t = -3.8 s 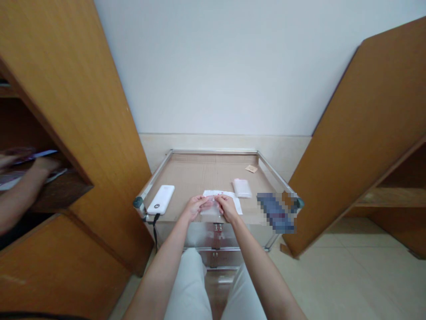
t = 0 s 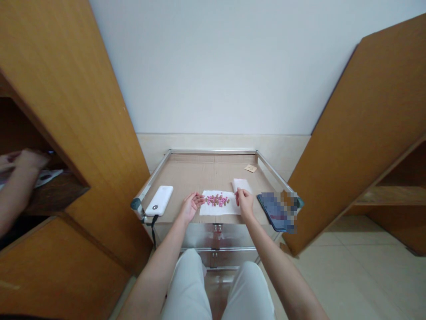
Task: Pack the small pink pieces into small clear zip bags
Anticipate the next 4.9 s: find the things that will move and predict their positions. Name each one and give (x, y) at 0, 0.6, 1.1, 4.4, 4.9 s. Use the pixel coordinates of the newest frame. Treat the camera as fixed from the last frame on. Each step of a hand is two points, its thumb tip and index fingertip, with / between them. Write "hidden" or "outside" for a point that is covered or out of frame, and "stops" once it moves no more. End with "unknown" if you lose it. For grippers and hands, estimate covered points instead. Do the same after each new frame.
left hand: (197, 194)/(198, 195) (196, 194)/(195, 200) (194, 207)/(195, 210) unknown
right hand: (239, 189)/(237, 196) (236, 196)/(235, 202) (237, 197)/(237, 202) (243, 193)/(249, 183) (251, 185)/(248, 182)

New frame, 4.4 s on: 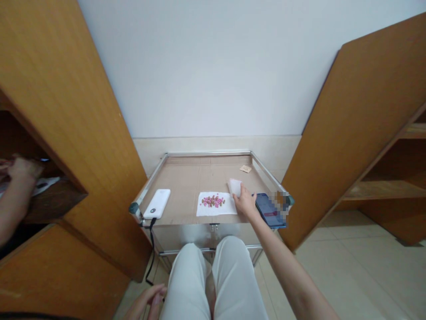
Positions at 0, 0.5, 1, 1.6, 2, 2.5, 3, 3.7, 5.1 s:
small clear zip bag: (235, 187) (234, 188) (206, 201) (205, 202) (205, 203) (203, 201) (202, 200) (201, 201) (197, 199)
right hand: (235, 194)/(241, 185) (242, 187)/(240, 184) (215, 197)/(209, 193) (209, 192)/(205, 197) (206, 194)/(203, 196) (206, 199)/(206, 203) (206, 197)/(205, 195) (202, 202)/(200, 194) (220, 196)/(216, 193)

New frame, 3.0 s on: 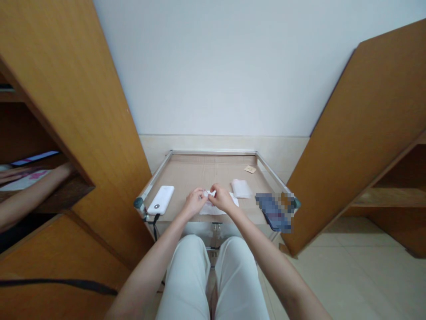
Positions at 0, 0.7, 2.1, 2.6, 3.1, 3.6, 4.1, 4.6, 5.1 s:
small pink piece: hidden hidden hidden hidden hidden hidden hidden (225, 195) (214, 189)
left hand: (205, 197)/(206, 202) (210, 207)/(207, 188) (203, 200)/(200, 191) stops
right hand: (212, 195)/(210, 194) (207, 200)/(205, 192) (225, 195)/(220, 192) (223, 194)/(220, 193) (214, 184)/(213, 184) (216, 184)/(215, 190) (227, 196)/(224, 196) (228, 197)/(225, 197) (217, 188)/(215, 189)

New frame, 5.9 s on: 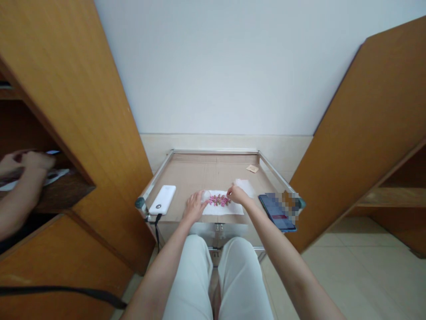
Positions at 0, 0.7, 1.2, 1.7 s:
small pink piece: hidden (227, 196) (206, 196) hidden
right hand: (230, 197)/(227, 197) (229, 196)/(227, 197) (208, 195)/(207, 196) (223, 195)/(222, 198)

